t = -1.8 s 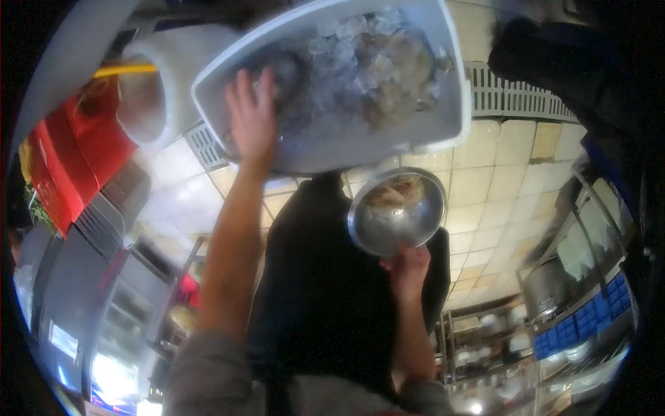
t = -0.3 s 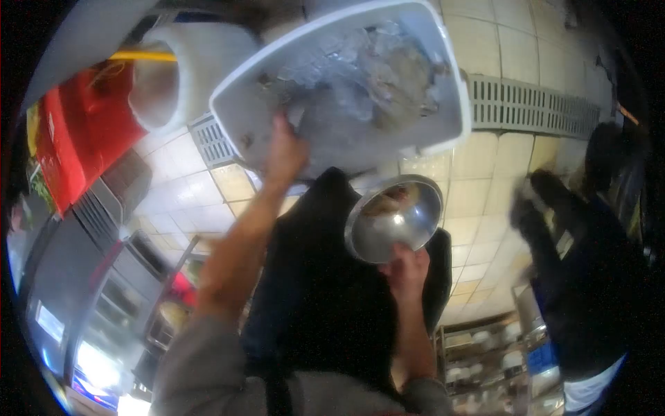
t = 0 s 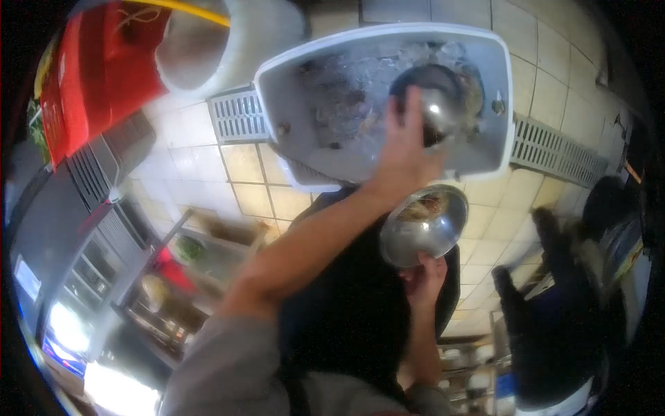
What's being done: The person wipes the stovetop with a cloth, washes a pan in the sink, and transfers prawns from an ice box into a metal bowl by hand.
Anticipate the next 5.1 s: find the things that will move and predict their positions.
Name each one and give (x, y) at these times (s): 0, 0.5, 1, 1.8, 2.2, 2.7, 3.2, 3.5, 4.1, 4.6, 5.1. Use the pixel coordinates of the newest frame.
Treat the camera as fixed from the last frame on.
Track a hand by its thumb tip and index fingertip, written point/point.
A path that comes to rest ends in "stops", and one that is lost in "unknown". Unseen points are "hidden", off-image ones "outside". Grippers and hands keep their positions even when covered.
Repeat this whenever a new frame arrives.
domed steel bowl: (429, 104) (431, 77) stops
left hand: (432, 143)/(407, 94) (334, 103)/(320, 93) (334, 97)/(327, 96) (356, 103)/(345, 103) (339, 124)/(335, 110) (343, 78)/(342, 70) (359, 145)/(338, 105) (347, 140)/(338, 109) (332, 121)/(333, 110) (338, 131)/(334, 109) (341, 125)/(336, 111)

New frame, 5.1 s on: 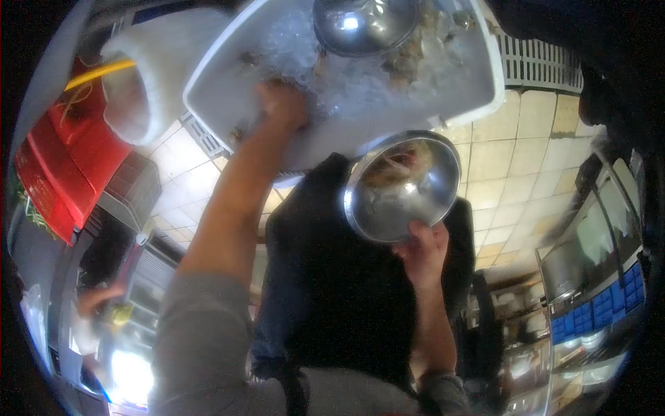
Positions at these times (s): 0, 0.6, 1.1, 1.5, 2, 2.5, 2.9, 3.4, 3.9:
steel mixing bowl: (403, 187) (407, 187) (406, 185) (398, 189) (382, 196) (382, 182) (392, 178) stops
handful of raw prawns: hidden hidden hidden (297, 89) (290, 105) (359, 242) (396, 195) stops
handful of raw prawns: hidden hidden hidden hidden hidden hidden hidden (291, 95) (298, 114)
left hand: (297, 107)/(289, 94) (292, 102)/(288, 98) (291, 100)/(288, 98) (308, 101)/(297, 98) (288, 99)/(288, 97) (348, 266)/(363, 229) (278, 90)/(280, 86) (295, 101)/(287, 87) (296, 115)/(293, 115)
right hand: (417, 220)/(410, 214) (421, 219)/(414, 215) (422, 218)/(415, 214) (415, 223)/(407, 219) (401, 228)/(394, 225) (396, 219)/(388, 214) (410, 213)/(398, 211) (405, 212)/(394, 212) (407, 214)/(398, 206)

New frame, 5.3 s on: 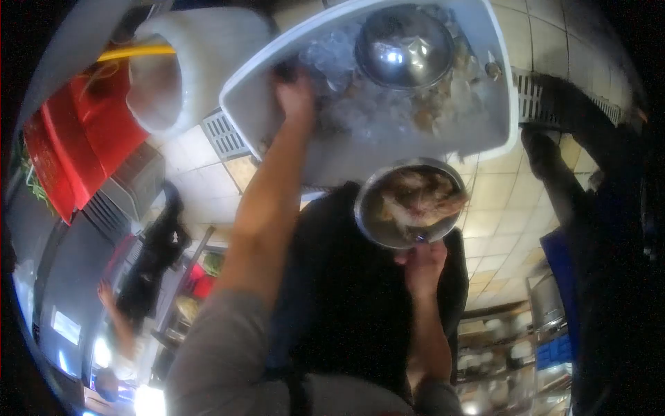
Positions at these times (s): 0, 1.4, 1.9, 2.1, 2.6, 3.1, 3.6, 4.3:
left hand: (295, 68)/(283, 63) (297, 63)/(291, 67) (320, 109)/(313, 101) (305, 81)/(293, 66) (300, 79)/(296, 73) (306, 89)/(300, 67) (317, 91)/(303, 59) (305, 93)/(301, 68)

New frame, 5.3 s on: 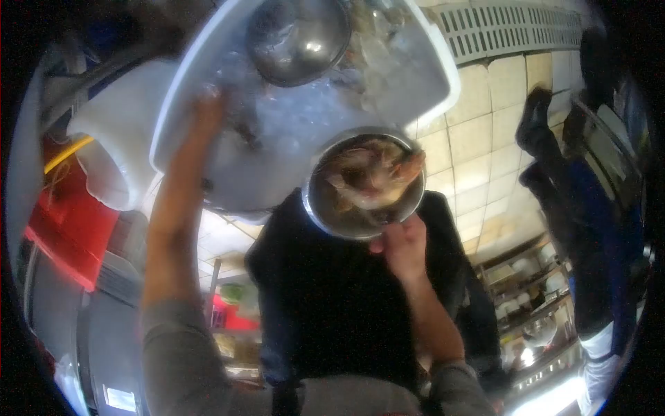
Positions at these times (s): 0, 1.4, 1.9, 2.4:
steel mixing bowl: (365, 184) (358, 184) (348, 182) (349, 187)
handful of raw prawns: hidden (223, 121) (314, 195) (352, 192)
left hand: (227, 114)/(220, 87) (233, 144)/(232, 134) (291, 232)/(294, 208) (302, 246)/(312, 215)
right hand: (386, 220)/(379, 216) (380, 219)/(372, 215) (373, 218)/(367, 213) (377, 224)/(370, 219)

